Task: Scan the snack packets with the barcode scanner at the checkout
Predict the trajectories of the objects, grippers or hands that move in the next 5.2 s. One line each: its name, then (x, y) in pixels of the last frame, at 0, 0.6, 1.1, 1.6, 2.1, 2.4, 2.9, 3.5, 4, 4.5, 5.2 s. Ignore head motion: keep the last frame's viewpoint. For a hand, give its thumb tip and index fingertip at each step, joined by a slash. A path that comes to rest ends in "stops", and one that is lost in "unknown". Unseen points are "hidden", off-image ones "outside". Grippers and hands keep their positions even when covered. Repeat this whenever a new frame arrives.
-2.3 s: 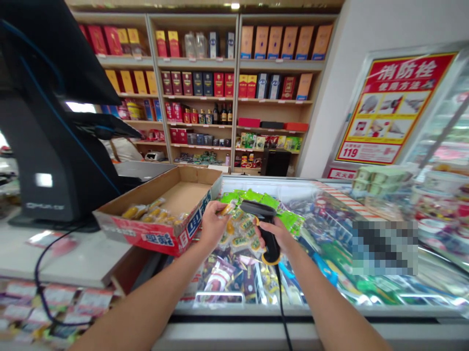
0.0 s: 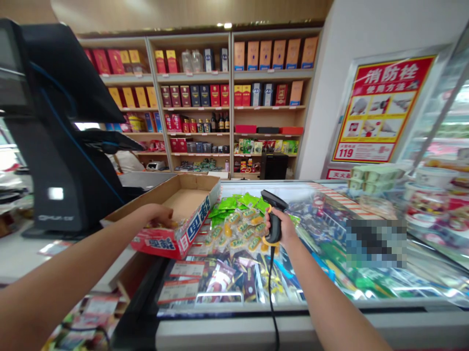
black and yellow barcode scanner: (275, 214) (273, 215) (271, 219) (262, 228) (262, 228) (277, 214) (300, 209) (288, 210) (282, 212) (279, 213) (264, 229)
clear yellow snack packet: hidden (171, 202) (219, 200) (227, 214) (227, 214) (233, 214) (273, 224) hidden hidden hidden hidden
clear yellow snack packet: hidden hidden hidden hidden hidden hidden hidden hidden (180, 223) (195, 217) (219, 206)
left hand: (173, 230)/(169, 222) (178, 202)/(177, 204) (228, 207)/(227, 201) (236, 220)/(229, 213) (235, 219)/(228, 213) (238, 220)/(231, 220) (274, 231)/(270, 226) (202, 201)/(200, 201) (180, 222)/(180, 214) unknown
right hand: (271, 208)/(268, 210) (269, 208)/(267, 211) (265, 212)/(262, 213) (252, 226)/(251, 227) (252, 224)/(252, 227) (273, 207)/(270, 209) (303, 202)/(297, 203) (288, 203)/(283, 205) (281, 205)/(276, 208) (277, 206)/(272, 209) (254, 229)/(253, 230)

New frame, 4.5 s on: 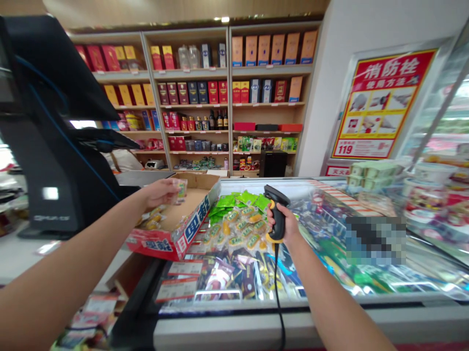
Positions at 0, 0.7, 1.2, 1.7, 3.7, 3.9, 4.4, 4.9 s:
black and yellow barcode scanner: (278, 211) (262, 227) (258, 230) (282, 211) (284, 208) (284, 207) (279, 211) (264, 227)
clear yellow snack packet: (193, 215) (217, 204) (221, 210) (228, 210) hidden hidden hidden hidden
clear yellow snack packet: hidden hidden hidden hidden hidden (182, 194) (227, 206) (219, 204)
right hand: (275, 204)/(271, 207) (252, 226)/(252, 227) (248, 230)/(251, 235) (278, 204)/(273, 206) (283, 201)/(278, 203) (283, 201)/(278, 203) (276, 205)/(272, 205) (255, 227)/(253, 228)

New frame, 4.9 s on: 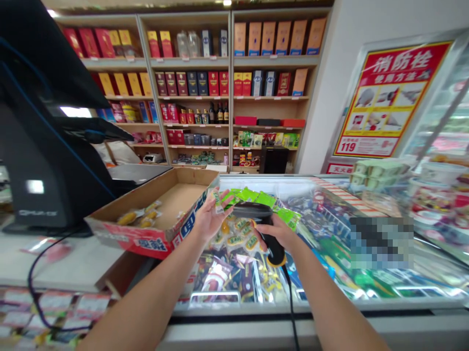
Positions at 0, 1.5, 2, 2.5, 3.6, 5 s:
black and yellow barcode scanner: (265, 228) (294, 206) (287, 207) (285, 208) (276, 215) (292, 207)
clear yellow snack packet: (218, 202) (275, 212) hidden hidden hidden hidden
clear yellow snack packet: hidden hidden hidden hidden (232, 202) (246, 211)
left hand: (218, 198)/(218, 187) (277, 212)/(275, 205) (171, 211)/(177, 205) unknown
right hand: (256, 228)/(254, 229) (294, 198)/(290, 201) (287, 199)/(281, 201) (284, 200)/(279, 202) (270, 211)/(266, 210) (289, 201)/(283, 202)

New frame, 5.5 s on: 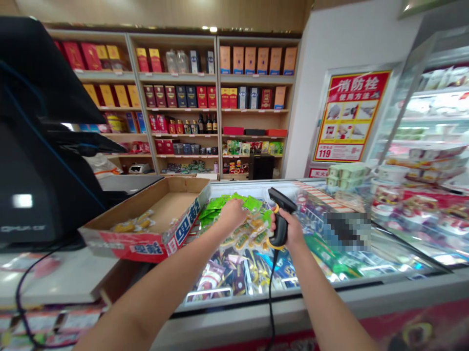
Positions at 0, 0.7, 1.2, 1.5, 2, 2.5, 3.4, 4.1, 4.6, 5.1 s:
black and yellow barcode scanner: (281, 216) (262, 223) (262, 226) (262, 226) (261, 227) (258, 232) (254, 234) (264, 224) (264, 224) (261, 227)
clear yellow snack packet: hidden hidden hidden (181, 216) (185, 184) (222, 210) (224, 215) (212, 220) stops
left hand: (247, 210)/(245, 210) (155, 224)/(148, 221) (172, 211)/(171, 208) (187, 210)/(184, 208) (194, 190)/(190, 185) (231, 219)/(222, 206) (229, 221)/(223, 208) (211, 211)/(210, 207) (187, 202)/(183, 203) (194, 186)/(189, 186)
right hand: (279, 208)/(275, 210) (257, 217)/(255, 217) (257, 219)/(254, 219) (257, 220)/(254, 219) (255, 221)/(251, 220) (250, 225)/(248, 227) (245, 227)/(245, 233) (260, 219)/(257, 218) (261, 218)/(256, 218) (256, 221)/(252, 221)

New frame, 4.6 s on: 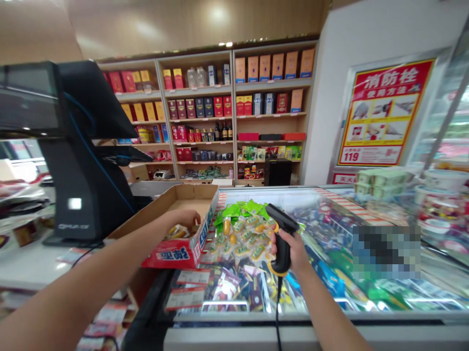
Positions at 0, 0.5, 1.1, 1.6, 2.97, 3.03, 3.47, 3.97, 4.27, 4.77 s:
black and yellow barcode scanner: (282, 235) (278, 238) (269, 247) (267, 248) (298, 231) (297, 231) (294, 232) (291, 233) (289, 233) (277, 241)
clear yellow snack packet: hidden (202, 187) (231, 221) (235, 223) hidden hidden hidden hidden hidden hidden
clear yellow snack packet: hidden hidden hidden hidden hidden hidden hidden hidden (215, 191) (235, 218)
left hand: (203, 208)/(200, 209) (210, 193)/(206, 193) (237, 215)/(228, 216) (239, 216)/(230, 217) (209, 204)/(207, 203) (199, 214)/(199, 210) (183, 237)/(189, 231) unknown
right hand: (278, 229)/(273, 229) (273, 232)/(268, 231) (259, 246)/(260, 248) (256, 248)/(259, 254) (297, 224)/(294, 224) (297, 224)/(294, 224) (292, 224)/(291, 224) (289, 225)/(288, 224) (284, 226)/(284, 225) (271, 236)/(268, 235)

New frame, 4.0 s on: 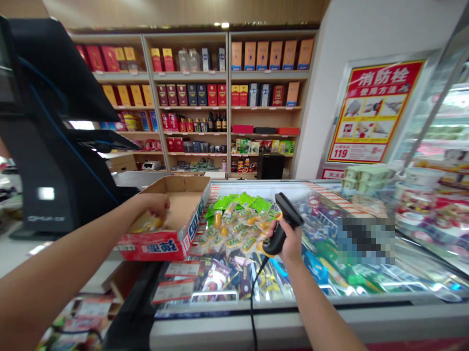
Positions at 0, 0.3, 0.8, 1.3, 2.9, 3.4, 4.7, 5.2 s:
black and yellow barcode scanner: (282, 225) (280, 225) (269, 233) (258, 241) (287, 223) (286, 223) (263, 242) (263, 242)
clear yellow snack packet: hidden (206, 182) (227, 210) (227, 215) hidden hidden hidden hidden
clear yellow snack packet: hidden hidden (154, 226) (154, 226) hidden hidden (225, 213) (227, 215)
right hand: (280, 217)/(279, 216) (276, 219)/(276, 218) (263, 228)/(259, 227) (248, 242)/(249, 243) (286, 217)/(285, 217) (283, 217)/(283, 216) (253, 240)/(255, 246) (252, 240)/(256, 250)

